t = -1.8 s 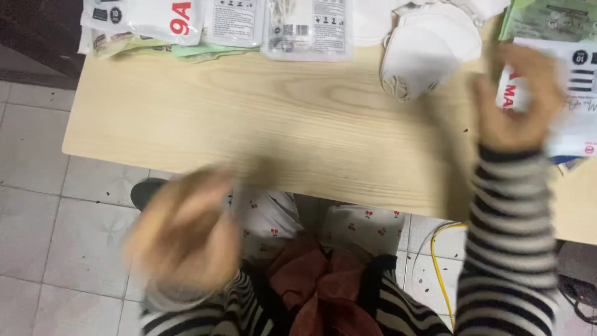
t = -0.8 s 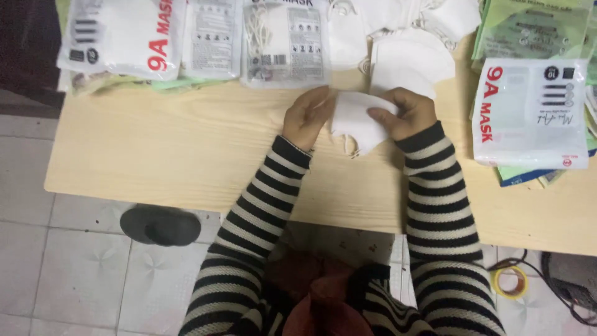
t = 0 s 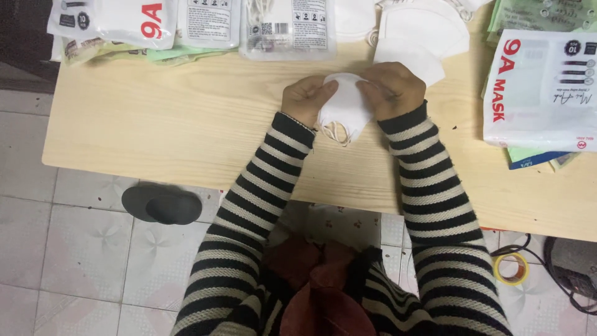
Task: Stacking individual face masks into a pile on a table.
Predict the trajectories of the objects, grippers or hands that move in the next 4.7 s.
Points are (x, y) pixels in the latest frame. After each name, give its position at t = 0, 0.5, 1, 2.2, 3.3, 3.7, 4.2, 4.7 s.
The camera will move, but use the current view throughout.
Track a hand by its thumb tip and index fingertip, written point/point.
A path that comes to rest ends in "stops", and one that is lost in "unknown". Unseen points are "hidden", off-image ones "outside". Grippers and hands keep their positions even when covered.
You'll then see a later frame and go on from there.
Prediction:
stack of white face masks: (345, 105) (358, 101) (354, 115) (343, 104) (342, 103) (342, 103) (332, 101) (342, 109)
white face mask: (409, 58) (409, 58) (409, 58) (345, 99) hidden hidden hidden hidden
white face mask: hidden hidden hidden (410, 39) (395, 71) (393, 71) (386, 80) (344, 110)
left hand: (338, 84)/(336, 81) (324, 79)/(334, 74) (335, 86)/(349, 83) (320, 79)/(333, 73) (319, 82)/(327, 76) (319, 82)/(328, 74) (315, 79)/(323, 72) (325, 82)/(332, 73)
right hand: (359, 80)/(360, 74) (394, 72)/(394, 74) (365, 83)/(368, 85) (357, 87)/(360, 88) (399, 74)/(425, 43) (398, 76)/(420, 50) (407, 57)/(412, 61) (350, 90)/(357, 92)

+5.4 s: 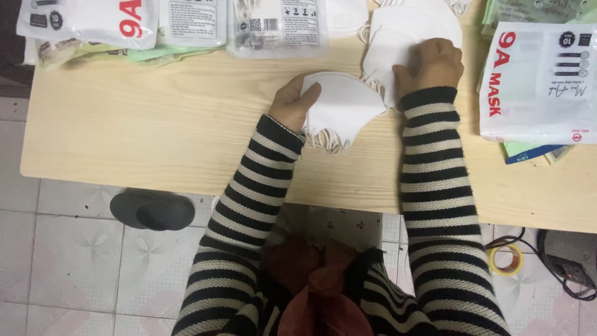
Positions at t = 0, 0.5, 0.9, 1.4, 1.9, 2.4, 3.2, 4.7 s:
white face mask: (387, 56) (391, 55) (396, 55) (345, 107) (338, 107) hidden hidden hidden
white face mask: hidden hidden hidden (404, 55) (404, 55) (391, 60) (425, 68) hidden
white face mask: hidden hidden hidden hidden hidden hidden (388, 55) (410, 50)
left hand: (319, 85)/(327, 75) (319, 87)/(326, 76) (315, 85)/(323, 75) (309, 79)/(317, 72) (320, 84)/(327, 77) (317, 85)/(323, 77) (308, 83)/(314, 73) (312, 94)/(328, 86)
right hand: (395, 70)/(417, 50) (397, 71)/(419, 42) (422, 46)/(423, 39) (360, 79)/(363, 83) (350, 81)/(353, 80) (394, 71)/(423, 41) (427, 52)/(431, 47) (438, 38)/(442, 39)

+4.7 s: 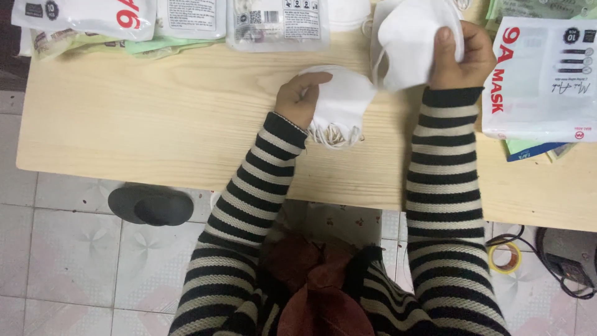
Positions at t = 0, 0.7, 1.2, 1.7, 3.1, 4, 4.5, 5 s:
white face mask: hidden (393, 35) (397, 43) (355, 93) hidden hidden hidden hidden
left hand: (313, 88)/(329, 79) (322, 79)/(324, 93) (323, 80)/(333, 88) (317, 74)/(333, 85) (323, 83)/(317, 102) (327, 81)/(337, 71) (321, 81)/(333, 75) (320, 80)/(333, 80)
right hand: (442, 31)/(446, 31) (413, 29)/(415, 26) (428, 26)/(430, 24) (379, 65)/(381, 70) (423, 38)/(453, 17) (430, 46)/(458, 17) (443, 36)/(452, 19) (462, 23)/(461, 20)

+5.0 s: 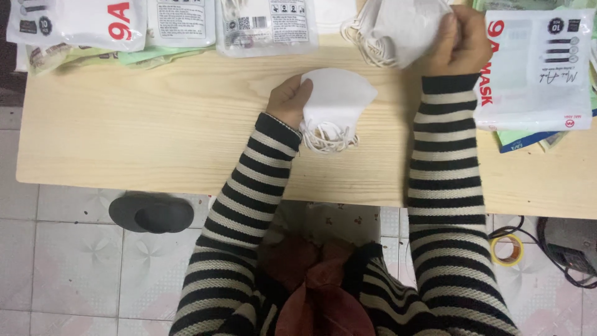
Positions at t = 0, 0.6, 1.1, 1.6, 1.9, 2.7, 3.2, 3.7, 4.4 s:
white face mask: (410, 28) (338, 91) hidden hidden hidden hidden hidden hidden hidden
white face mask: hidden (399, 23) (399, 23) (399, 26) (397, 39) (332, 86) hidden hidden hidden
white face mask: hidden hidden hidden hidden hidden (386, 39) (386, 51) stops
left hand: (309, 81)/(322, 81) (302, 74)/(319, 76) (306, 77)/(320, 80) (311, 84)/(321, 74) (311, 83)/(320, 76) (296, 72)/(307, 63) (306, 80)/(312, 66) (306, 79)/(314, 70) (306, 79)/(316, 70)
right hand: (444, 18)/(443, 16) (362, 62)/(360, 72) (414, 32)/(442, 7) (427, 23)/(433, 21) (439, 27)/(442, 31) (351, 67)/(354, 69) (386, 61)/(411, 45) (387, 64)/(408, 41) (388, 63)/(412, 36)

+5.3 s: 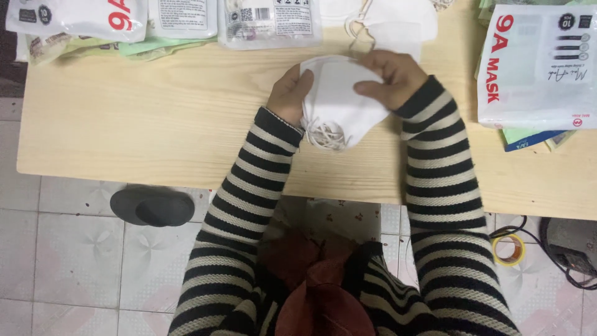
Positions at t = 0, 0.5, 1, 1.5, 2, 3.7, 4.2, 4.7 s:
white face mask: (396, 39) (396, 39) (396, 39) (384, 54) (382, 52) hidden hidden hidden
white face mask: hidden hidden hidden hidden hidden (387, 11) (387, 11) (387, 31)
left hand: (310, 71)/(323, 64) (315, 71)/(331, 66) (311, 74)/(321, 64) (313, 75)/(322, 66) (314, 76)/(323, 68) (321, 77)/(321, 64) (318, 82)/(327, 67) (321, 90)/(333, 81)
right hand: (357, 84)/(353, 66) (347, 89)/(351, 82) (404, 39)/(421, 35) (407, 49)/(413, 46) (399, 51)/(423, 37) (286, 8)/(261, 2) (417, 20)/(439, 4) (429, 37)/(435, 35)

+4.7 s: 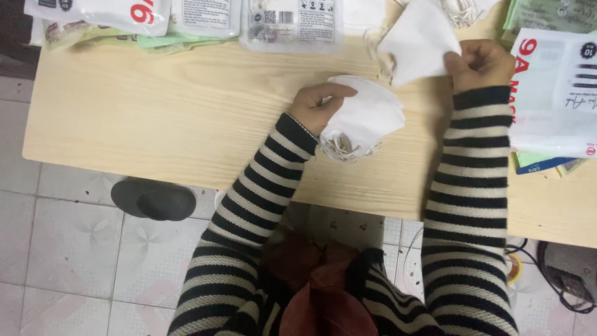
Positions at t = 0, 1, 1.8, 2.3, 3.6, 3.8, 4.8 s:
white face mask: (420, 45) (410, 59) (365, 109) hidden hidden hidden hidden
white face mask: hidden hidden (412, 46) (413, 53) (374, 105) (378, 100) hidden
left hand: (341, 97)/(353, 89) (342, 97)/(355, 94) (337, 77)/(346, 86) (339, 86)/(346, 85) (337, 81)/(349, 90) (338, 84)/(346, 86) (342, 88)/(350, 83)
right hand: (451, 52)/(458, 50) (434, 67)/(459, 50) (403, 86)/(402, 88) (421, 66)/(454, 45) (398, 82)/(401, 79) (405, 77)/(410, 74) (388, 27)/(399, 23)

